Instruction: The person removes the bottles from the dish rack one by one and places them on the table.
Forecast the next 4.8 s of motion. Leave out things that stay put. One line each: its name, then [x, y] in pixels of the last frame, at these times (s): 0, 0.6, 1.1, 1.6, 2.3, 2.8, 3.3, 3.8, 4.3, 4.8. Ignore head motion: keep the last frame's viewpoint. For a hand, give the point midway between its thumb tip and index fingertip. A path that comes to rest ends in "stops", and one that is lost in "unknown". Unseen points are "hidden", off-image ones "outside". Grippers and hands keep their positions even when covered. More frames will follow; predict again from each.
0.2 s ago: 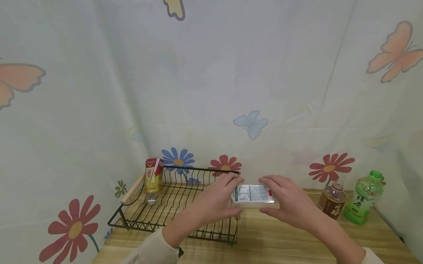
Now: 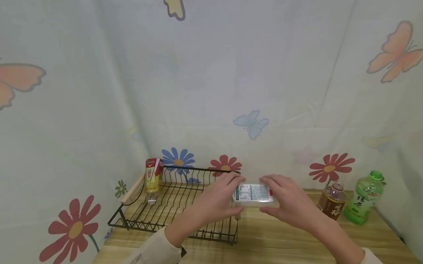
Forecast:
clear plastic water bottle: [250, 194] [251, 195] [253, 196] [254, 197] [261, 197] [271, 181] [286, 173] [294, 170] [294, 174] [295, 182]
left hand: [240, 192] [243, 193] [245, 195] [246, 196] [230, 187] [196, 173] [167, 165] [152, 167] [151, 173] [151, 172]
right hand: [254, 194] [251, 195] [253, 196] [254, 197] [268, 195] [279, 183] [286, 176] [290, 174] [290, 177] [291, 182]

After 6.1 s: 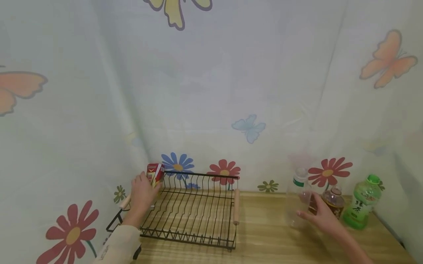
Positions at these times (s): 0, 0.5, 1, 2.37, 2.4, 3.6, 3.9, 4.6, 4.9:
clear plastic water bottle: [298, 199] [303, 200] [302, 200] [308, 200] [307, 200] [298, 201] [299, 200] [294, 195] [294, 195]
bottle with yellow and red label: [155, 181] [155, 181] [155, 181] [155, 180] [155, 180] [155, 180] [155, 181] [156, 172] [168, 166]
left hand: [151, 177] [151, 177] [151, 177] [153, 178] [153, 178] [153, 179] [153, 180] [154, 170] [166, 164]
right hand: [293, 197] [297, 198] [296, 193] [295, 197] [295, 197] [295, 195] [296, 196] [300, 192] [303, 186]

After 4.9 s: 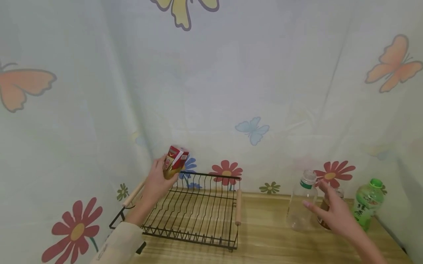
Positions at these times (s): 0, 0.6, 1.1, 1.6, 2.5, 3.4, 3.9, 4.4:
bottle with yellow and red label: [172, 165] [197, 166] [221, 178] [238, 188] [246, 193] [247, 193] [248, 195] [249, 197]
left hand: [169, 163] [193, 167] [215, 178] [232, 187] [238, 191] [240, 192] [242, 195] [243, 196]
right hand: [305, 188] [304, 175] [273, 182] [252, 188] [248, 193] [247, 193] [246, 196] [246, 197]

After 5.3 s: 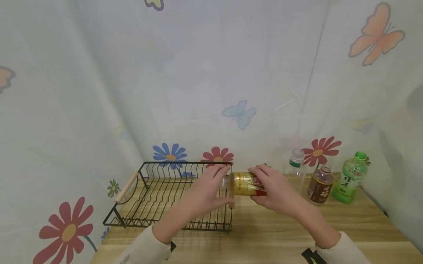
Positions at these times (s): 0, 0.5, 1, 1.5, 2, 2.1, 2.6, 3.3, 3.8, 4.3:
bottle with yellow and red label: [246, 184] [252, 176] [254, 175] [256, 177] [257, 183] [257, 183] stops
left hand: [229, 183] [214, 186] [210, 208] [210, 222] [209, 224] [209, 224] [209, 227] [209, 226] [209, 226] [209, 223]
right hand: [244, 183] [248, 178] [249, 174] [250, 175] [251, 179] [251, 180] [251, 183] [251, 183] [252, 183] [258, 189]

